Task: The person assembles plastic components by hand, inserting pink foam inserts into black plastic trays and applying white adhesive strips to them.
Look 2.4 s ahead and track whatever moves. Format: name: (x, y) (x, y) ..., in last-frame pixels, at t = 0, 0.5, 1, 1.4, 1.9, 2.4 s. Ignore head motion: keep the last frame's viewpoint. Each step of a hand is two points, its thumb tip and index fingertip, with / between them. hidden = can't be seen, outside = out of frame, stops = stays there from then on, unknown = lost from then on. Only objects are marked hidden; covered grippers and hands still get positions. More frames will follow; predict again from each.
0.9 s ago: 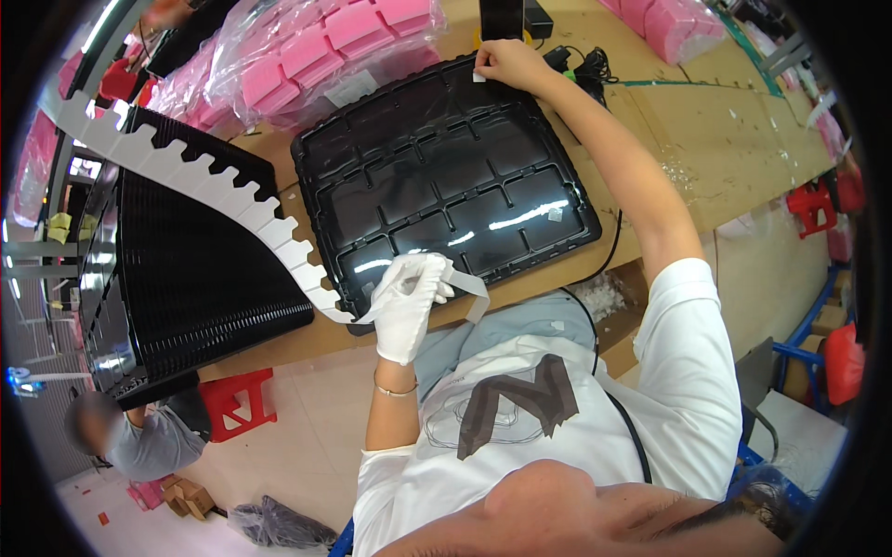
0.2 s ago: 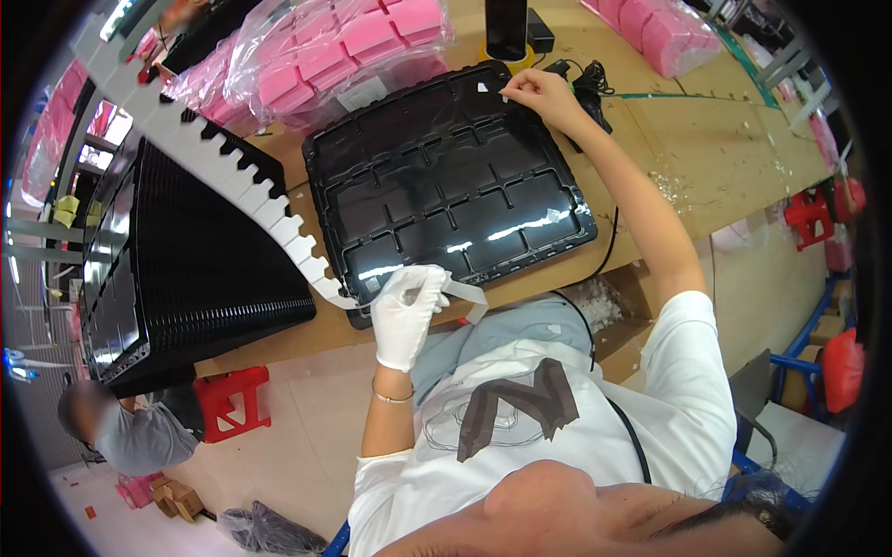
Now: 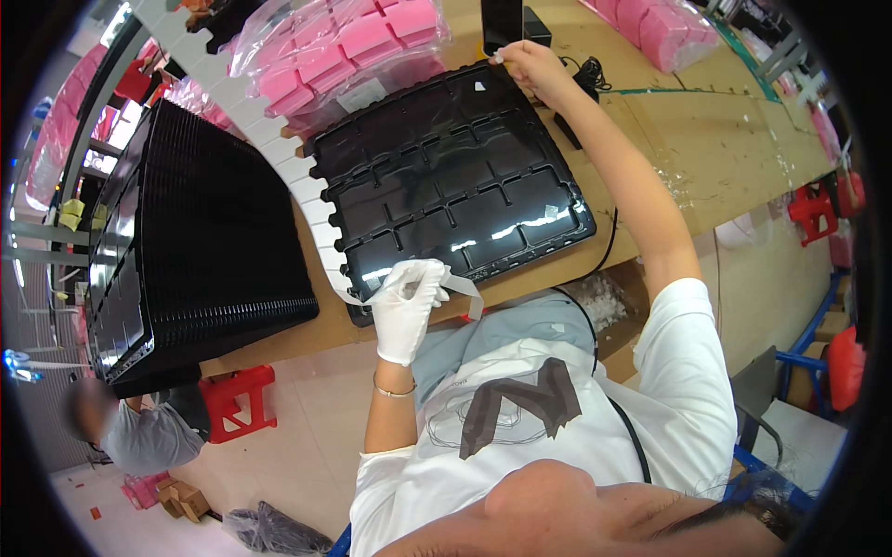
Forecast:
long white notched adhesive strip: (265, 136) (265, 149) (243, 218) (222, 295) (258, 302) (305, 276)
left hand: (437, 272)/(437, 269) (433, 278)/(432, 272) (435, 280)/(432, 274) (434, 280)/(431, 276) (453, 333)/(451, 328) (473, 338)/(470, 338)
right hand: (500, 56)/(498, 59) (486, 88)/(485, 84) (482, 87)/(482, 83) (481, 86)/(484, 84) (643, 271)/(647, 268) (628, 310)/(631, 305)

